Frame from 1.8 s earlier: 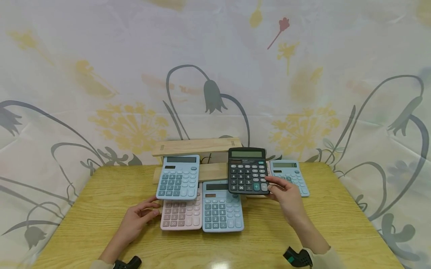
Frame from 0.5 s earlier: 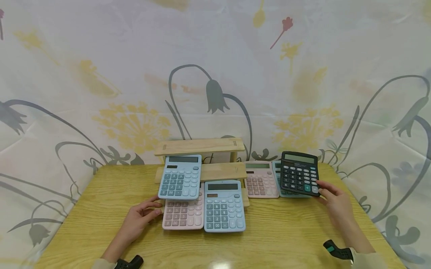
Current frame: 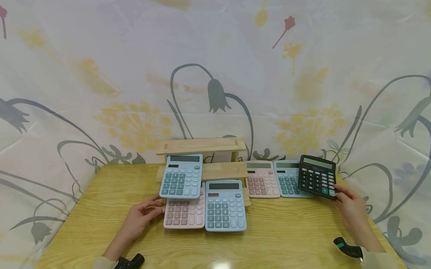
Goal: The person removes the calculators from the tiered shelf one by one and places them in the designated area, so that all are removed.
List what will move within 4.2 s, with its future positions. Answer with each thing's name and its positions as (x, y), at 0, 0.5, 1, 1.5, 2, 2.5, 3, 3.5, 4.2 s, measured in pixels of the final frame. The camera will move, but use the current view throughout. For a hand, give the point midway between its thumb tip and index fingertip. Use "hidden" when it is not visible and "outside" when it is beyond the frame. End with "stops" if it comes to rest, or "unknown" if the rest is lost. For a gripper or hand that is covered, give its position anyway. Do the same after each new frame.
black calculator: (317, 176) (327, 178) (329, 180) (329, 182) (326, 180) stops
right hand: (334, 186) (344, 187) (350, 188) (352, 190) (350, 188) (340, 185) (337, 186) (345, 184) (318, 175)

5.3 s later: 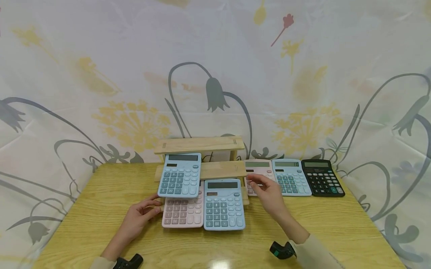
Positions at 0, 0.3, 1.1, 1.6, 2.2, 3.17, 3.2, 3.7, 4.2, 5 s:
light blue calculator: (180, 176) (180, 176) (180, 176) (180, 176) (180, 176) (180, 175) (180, 175) (182, 176) (187, 178) (203, 176)
right hand: (250, 179) (236, 184) (214, 188) (205, 187) (200, 185) (198, 184) (198, 184) (201, 185) (207, 186) (223, 187)

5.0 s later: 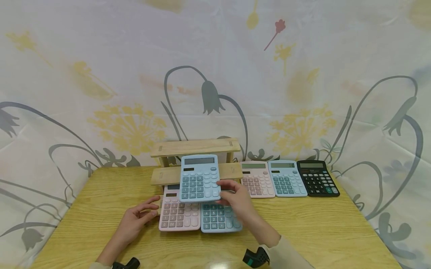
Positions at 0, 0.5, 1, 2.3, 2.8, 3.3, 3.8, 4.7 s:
light blue calculator: (200, 178) (211, 176) (224, 177) (264, 182) (267, 194) (268, 203) (267, 208) (265, 209)
right hand: (220, 188) (230, 187) (244, 188) (281, 194) (287, 204) (288, 212) (287, 217) (286, 217)

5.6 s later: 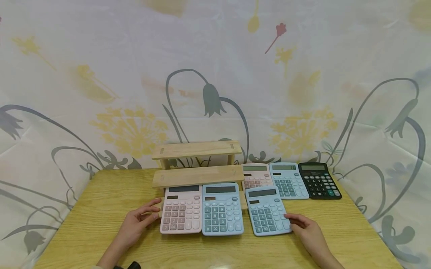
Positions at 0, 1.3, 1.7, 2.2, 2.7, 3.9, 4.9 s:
right hand: (289, 219) (287, 216) (281, 213) (263, 216) (248, 220) (241, 218) (242, 218)

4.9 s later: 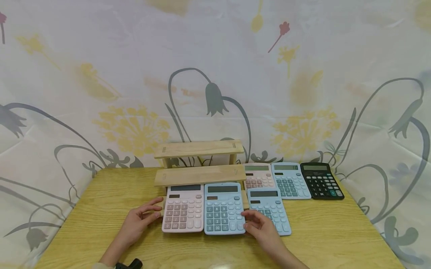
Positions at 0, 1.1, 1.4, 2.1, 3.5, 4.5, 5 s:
light blue calculator: (224, 208) (235, 212) (239, 212) (251, 210) (277, 199) (295, 199) (303, 202)
right hand: (243, 217) (256, 219) (260, 219) (272, 219) (296, 210) (312, 213) (319, 214)

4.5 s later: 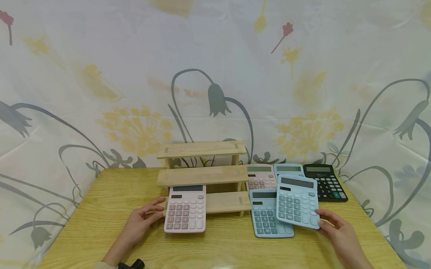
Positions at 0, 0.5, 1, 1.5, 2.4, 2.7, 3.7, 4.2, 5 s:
light blue calculator: (298, 201) (305, 203) (310, 206) (312, 209) (307, 211) stops
right hand: (315, 215) (322, 216) (330, 217) (332, 219) (331, 220) (331, 220) (330, 218) (327, 213) (283, 212)

